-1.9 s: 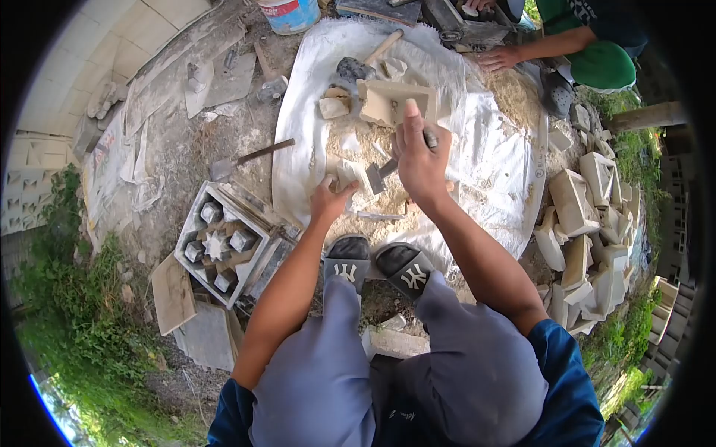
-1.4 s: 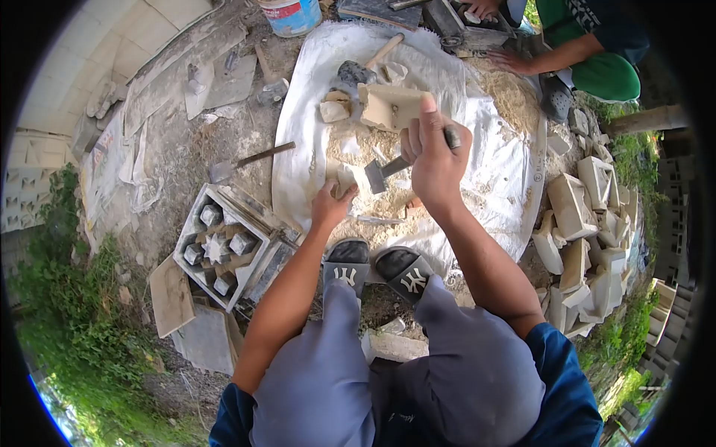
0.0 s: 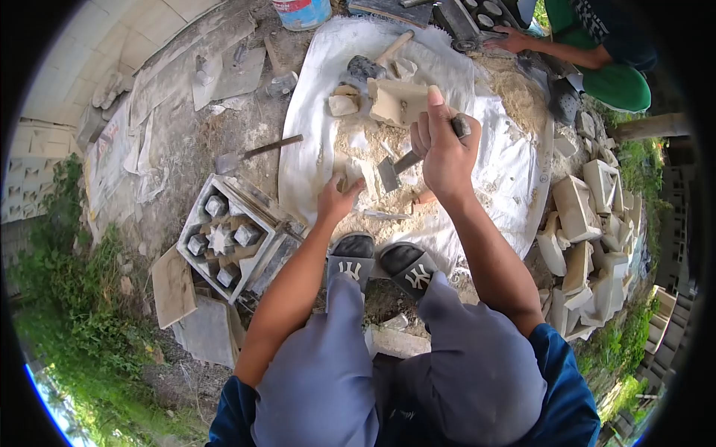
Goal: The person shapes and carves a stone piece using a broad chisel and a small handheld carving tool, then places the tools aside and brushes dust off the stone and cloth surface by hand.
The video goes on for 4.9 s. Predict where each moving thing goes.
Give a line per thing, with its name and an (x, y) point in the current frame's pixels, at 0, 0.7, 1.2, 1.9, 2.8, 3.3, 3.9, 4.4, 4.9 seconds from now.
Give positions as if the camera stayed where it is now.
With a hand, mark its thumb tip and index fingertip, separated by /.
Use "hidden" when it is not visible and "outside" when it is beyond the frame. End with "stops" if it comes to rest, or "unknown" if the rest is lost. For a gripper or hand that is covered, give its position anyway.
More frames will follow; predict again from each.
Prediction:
broad grey steel chisel: (412, 159) (416, 138) (416, 118) (387, 145) (427, 156) (422, 157) (418, 156) (393, 139) (369, 142)
oblong whitish stone piece: (350, 177) (355, 177) (355, 177) (353, 174) (346, 174) (321, 148) (320, 148) (331, 164) (329, 163)
left hand: (365, 181)/(345, 178) (362, 181)/(343, 180) (364, 181)/(345, 180) (365, 182)/(348, 180) (345, 179)/(333, 168) (318, 161)/(308, 146) (322, 163)/(304, 143) (338, 184)/(318, 160) (354, 197)/(330, 165)
right hand: (435, 93)/(435, 136) (449, 73)/(447, 116) (436, 56)/(436, 91) (394, 91)/(395, 118) (447, 104)/(450, 135) (427, 110)/(433, 140) (427, 107)/(433, 140) (431, 94)/(414, 134) (383, 106)/(388, 143)

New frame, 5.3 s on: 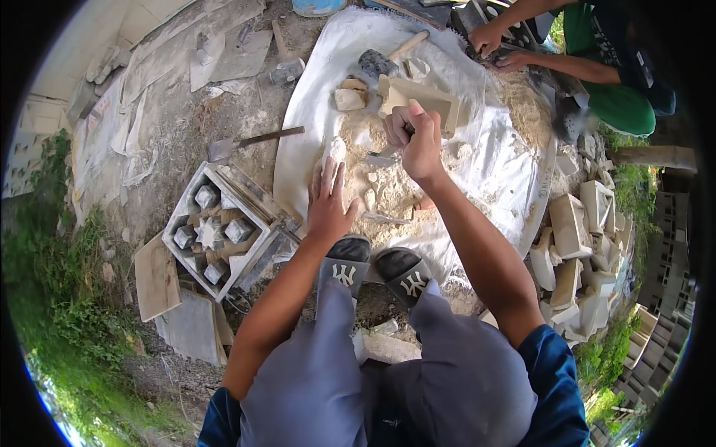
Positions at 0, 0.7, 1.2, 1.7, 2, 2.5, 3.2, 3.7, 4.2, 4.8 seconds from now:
broad grey steel chisel: (397, 145) (409, 160) (419, 160) (426, 154) (434, 169) (436, 166) (421, 167) (419, 161) (420, 165) (427, 159)
rusty brown flat chisel: (256, 140) (256, 139) (257, 148) (233, 142) (332, 160) (374, 170) (365, 170) (368, 171) (369, 171) (376, 161)
left hand: (355, 196)/(341, 160) (280, 147)/(285, 128) (281, 158)/(288, 141) (245, 117)/(248, 131) (281, 131)/(293, 172) (361, 144)/(370, 177) (356, 159)/(344, 143) (359, 162)/(357, 149) (360, 159)/(354, 145) (368, 155)/(364, 142)
right hand: (412, 100)/(411, 138) (432, 160)/(429, 179) (440, 156)/(432, 172) (451, 143)/(438, 168) (461, 139)/(449, 172) (424, 135)/(438, 164) (405, 141)/(413, 170) (409, 133)/(413, 164) (410, 134)/(411, 162) (417, 125)/(414, 156)

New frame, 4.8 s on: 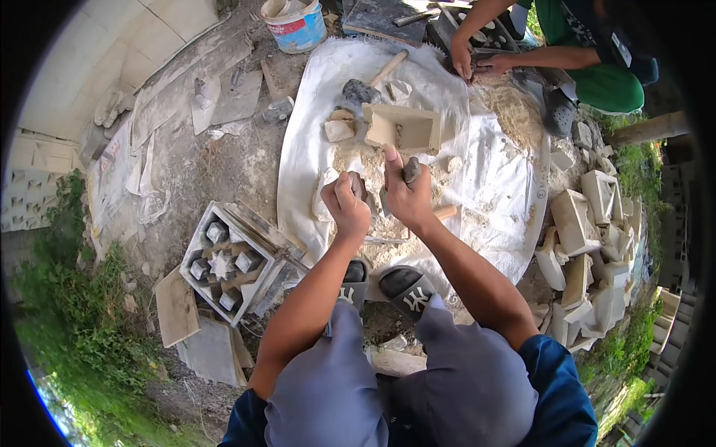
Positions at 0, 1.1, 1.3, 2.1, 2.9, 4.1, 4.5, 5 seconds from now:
broad grey steel chisel: (401, 182) (403, 186) (410, 179) (416, 188) (400, 189) (368, 152) (377, 173) (385, 171)
rusty brown flat chisel: (356, 190) (364, 191) (364, 186) (372, 192) (356, 198) (336, 179) (341, 182) (349, 181)
left hand: (350, 184)/(344, 174) (361, 187)/(353, 178) (360, 185)/(350, 173) (366, 186)/(361, 179) (351, 190)/(339, 179) (332, 176)/(323, 165) (338, 173)/(329, 162) (346, 172)/(337, 161)
right hand: (386, 152)/(390, 181) (388, 158)/(391, 181) (395, 149)/(397, 178) (400, 158)/(401, 185) (383, 164)/(392, 189) (350, 134)/(356, 159) (357, 152)/(366, 173) (366, 148)/(374, 171)

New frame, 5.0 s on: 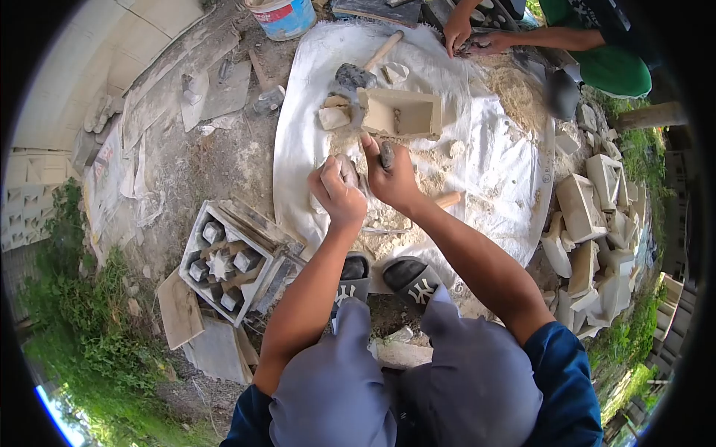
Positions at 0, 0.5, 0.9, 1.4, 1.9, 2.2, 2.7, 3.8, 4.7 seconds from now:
broad grey steel chisel: (384, 162) (386, 163) (393, 166) (390, 169) (387, 182) (384, 183) (373, 173) (401, 168) (421, 174)
rusty brown flat chisel: (346, 174) (347, 171) (351, 170) (345, 175) (346, 180) (339, 186) (332, 183) (360, 179) (394, 181)
left hand: (342, 164)/(332, 154) (341, 165)/(330, 154) (332, 161)/(331, 155) (342, 167)/(338, 161) (343, 171)/(339, 168) (332, 178)/(326, 173) (320, 174)/(319, 170) (340, 171)/(345, 178) (375, 161)/(384, 191)
right hand: (362, 139)/(372, 162) (365, 134)/(373, 161) (374, 135)/(375, 160) (366, 138)/(372, 168) (364, 153)/(369, 181) (356, 154)/(363, 180) (353, 147)/(361, 174) (381, 145)/(387, 173) (408, 146)/(410, 172)

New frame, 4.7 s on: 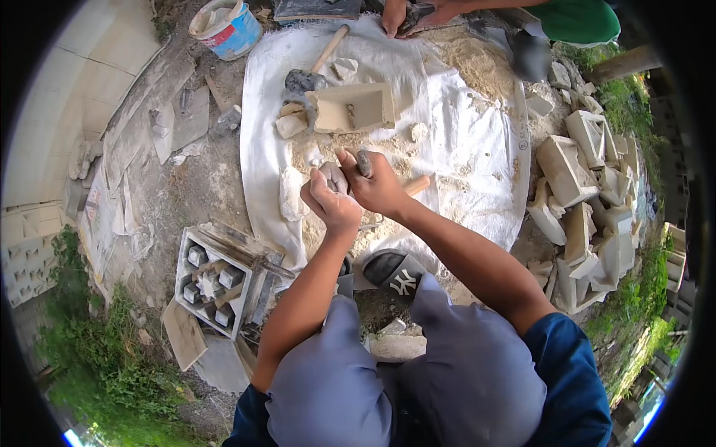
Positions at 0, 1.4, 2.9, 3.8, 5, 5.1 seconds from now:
broad grey steel chisel: (361, 169) (385, 169) (418, 167) (405, 161) (398, 151) (403, 157)
rusty brown flat chisel: (336, 181) (347, 166) (371, 168) (367, 168) (362, 170) (352, 168)
left hand: (311, 166)/(330, 193) (320, 149)/(341, 177) (343, 149)/(363, 173) (342, 151)/(362, 178) (337, 153)/(359, 175) (324, 156)/(347, 177)
right hand: (341, 144)/(351, 169) (366, 142)/(369, 162) (410, 137)/(407, 162) (396, 133)/(398, 157) (386, 122)/(392, 149) (392, 123)/(393, 151)

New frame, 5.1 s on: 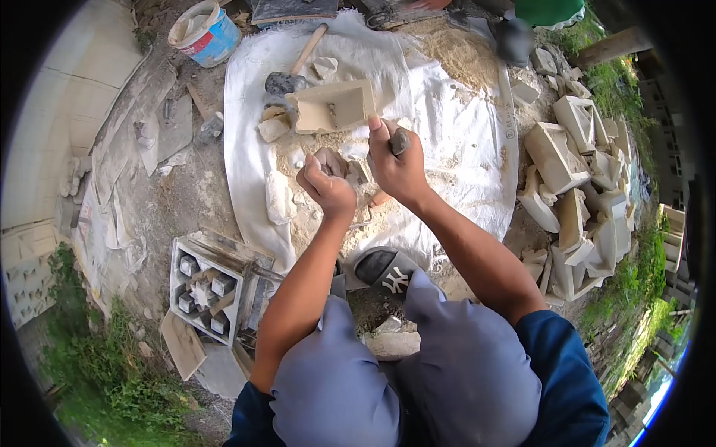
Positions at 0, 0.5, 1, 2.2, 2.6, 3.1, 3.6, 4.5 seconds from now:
broad grey steel chisel: (383, 154) (369, 145) (354, 134) (334, 130) (329, 136) (335, 145) (329, 162) (358, 184)
rusty brown flat chisel: (332, 169) (323, 167) (313, 166) (304, 156) (301, 163) (296, 173) (296, 183) (299, 195)
left hand: (303, 159)/(328, 179) (295, 156)/(318, 178) (303, 162)/(297, 160) (290, 146)/(286, 148) (283, 152)/(280, 149) (297, 165)/(287, 155) (274, 173)/(285, 172) (286, 189)/(278, 187)
right hand: (370, 121)/(373, 149) (352, 111)/(360, 138) (334, 100)/(343, 127) (317, 101)/(329, 131) (311, 115)/(321, 134) (319, 113)/(330, 137) (315, 131)/(329, 154) (338, 157)/(344, 182)

